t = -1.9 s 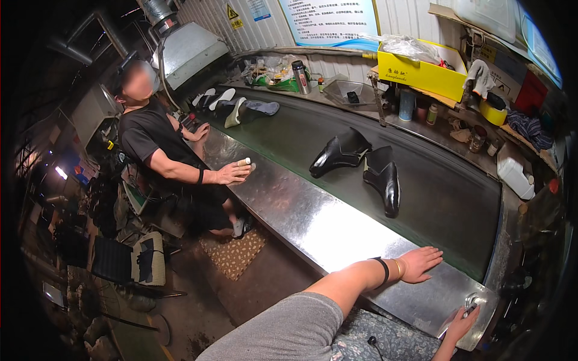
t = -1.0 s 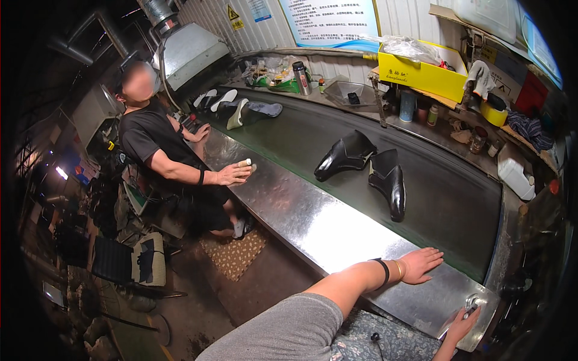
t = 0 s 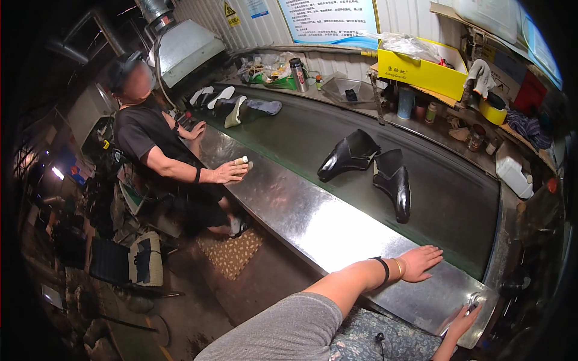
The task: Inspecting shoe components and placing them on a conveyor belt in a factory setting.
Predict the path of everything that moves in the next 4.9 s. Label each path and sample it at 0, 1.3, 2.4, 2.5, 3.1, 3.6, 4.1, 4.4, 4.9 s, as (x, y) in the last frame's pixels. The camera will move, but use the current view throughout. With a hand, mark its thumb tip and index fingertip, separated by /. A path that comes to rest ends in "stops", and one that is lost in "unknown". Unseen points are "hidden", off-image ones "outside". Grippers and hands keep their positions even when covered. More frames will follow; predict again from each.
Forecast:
black leather shoe on a last: (393, 182) (418, 206) outside outside outside outside outside outside outside
right hand: (468, 308)/(483, 303) (425, 341)/(430, 337) outside outside outside/(401, 360) outside (410, 356)/outside outside outside

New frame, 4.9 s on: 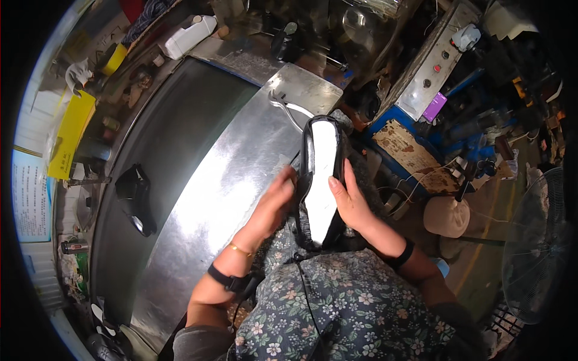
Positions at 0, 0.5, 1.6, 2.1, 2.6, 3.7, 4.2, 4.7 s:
black leather shoe on a last: (321, 180) (315, 183) (328, 188) (392, 181) (368, 163) (311, 43) stops
black leather shoe on a last: (135, 197) (135, 197) (135, 197) (135, 197) (135, 197) (151, 174) (253, 147) (335, 196)
left hand: (294, 182)/(295, 169) (288, 163)/(296, 160) (338, 150)/(333, 128) (389, 219)/(402, 174) (254, 194)/(255, 188) (153, 198)/(156, 199) (229, 196)/(259, 181) (343, 178)/(323, 124)
right hand: (329, 183)/(342, 158) (324, 188)/(340, 159) (345, 142)/(337, 122) (417, 145)/(392, 132) (420, 163)/(401, 156) unknown

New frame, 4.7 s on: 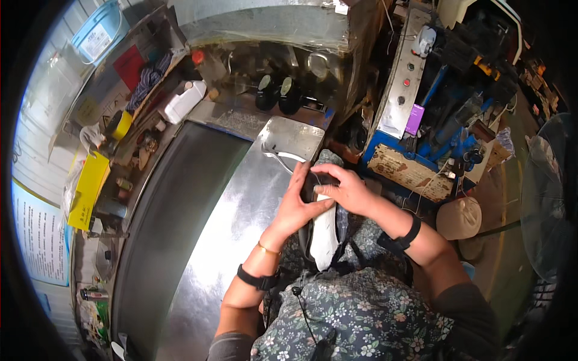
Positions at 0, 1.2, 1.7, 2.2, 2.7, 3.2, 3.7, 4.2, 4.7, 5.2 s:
black leather shoe on a last: (323, 221) (324, 222) (331, 208) (321, 208) (301, 215) (310, 217) (313, 212) (305, 216) (300, 217) (305, 227)
left hand: (330, 206)/(306, 164) (318, 191)/(307, 176) (327, 181)/(316, 169) (300, 173)/(307, 165) (295, 213)/(280, 208) (290, 161)/(314, 164) (313, 178)/(312, 167) (321, 201)/(305, 166) (298, 194)/(289, 198) (305, 232)/(290, 215)
right hand: (316, 190)/(314, 169) (340, 200)/(328, 212) (337, 193)/(344, 190) (335, 202)/(334, 195) (311, 217)/(323, 199) (327, 222)/(333, 197) (321, 166)/(312, 167) (319, 176)/(310, 166) (308, 167)/(305, 161) (317, 167)/(310, 164)

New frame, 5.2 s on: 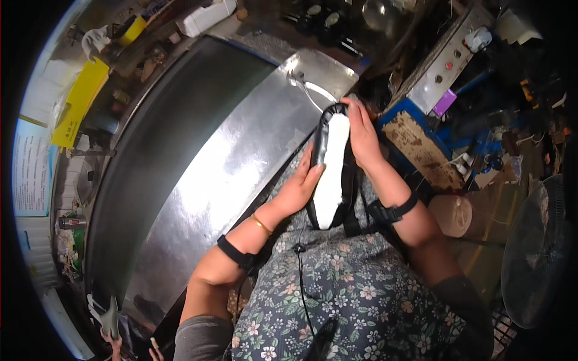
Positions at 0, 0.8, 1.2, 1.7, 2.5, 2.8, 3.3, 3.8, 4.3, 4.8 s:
black leather shoe on a last: (332, 167) (333, 107) (281, 21) stops
left hand: (319, 174)/(304, 152) (229, 159)/(215, 143) (230, 154)/(214, 138) (233, 154)/(217, 137) (233, 154)/(216, 136) (233, 154)/(216, 136) (234, 153)/(216, 136) (229, 161)/(215, 145) (226, 158)/(212, 140) (222, 160)/(207, 143)
right hand: (355, 107)/(344, 102) (386, 96)/(366, 98) (292, 20)/(297, 14) (313, 89)/(311, 68) (304, 87)/(304, 66) (305, 88)/(305, 65) (313, 81)/(314, 63) (357, 101)/(360, 88) (408, 178)/(407, 173) (420, 111)/(413, 107)

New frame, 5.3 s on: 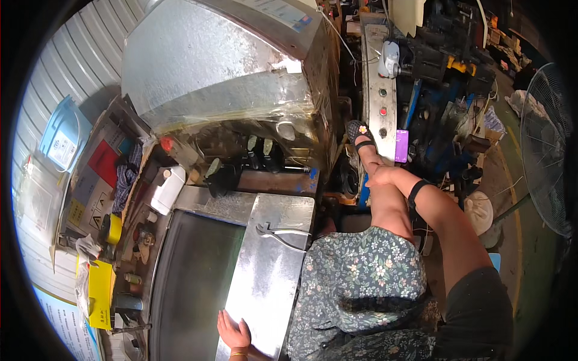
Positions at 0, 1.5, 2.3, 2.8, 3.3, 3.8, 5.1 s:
left hand: (242, 322)/(224, 312) (242, 323)/(223, 313) (244, 324)/(225, 313) (246, 314)/(228, 307) (240, 328)/(221, 322) outside outside
right hand: (366, 185)/(370, 171) (365, 152)/(374, 137) (368, 161)/(374, 150) (373, 178)/(372, 167) (354, 172)/(353, 163) (344, 172)/(343, 163) (368, 163)/(365, 157)

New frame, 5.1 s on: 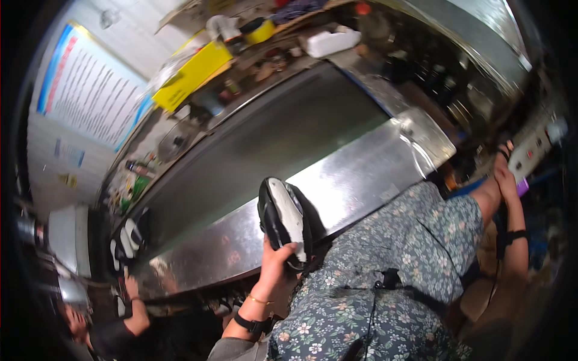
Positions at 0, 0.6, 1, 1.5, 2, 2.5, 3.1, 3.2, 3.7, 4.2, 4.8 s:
black leather shoe on a last: (285, 221) (429, 252) (427, 243) (431, 234) (431, 230) (441, 222) (442, 227) (436, 234) (427, 241) (425, 234) (419, 224)
left hand: (294, 247)/(283, 228) (422, 259)/(424, 188) (423, 224)/(424, 182) (439, 219)/(427, 181) (438, 210)/(425, 172) (446, 188)/(440, 175) (447, 195)/(448, 169) (443, 205)/(439, 173) (432, 217)/(430, 188) (434, 211)/(432, 183) (411, 201)/(404, 198)
right hand: (497, 173)/(497, 166) (442, 221)/(444, 201) (430, 214)/(431, 193) (444, 214)/(436, 188) (445, 202)/(440, 181) (450, 194)/(451, 182) (456, 224)/(454, 215) (450, 244)/(448, 233) (444, 267)/(441, 253) (434, 229)/(443, 221) (427, 215)/(430, 200)

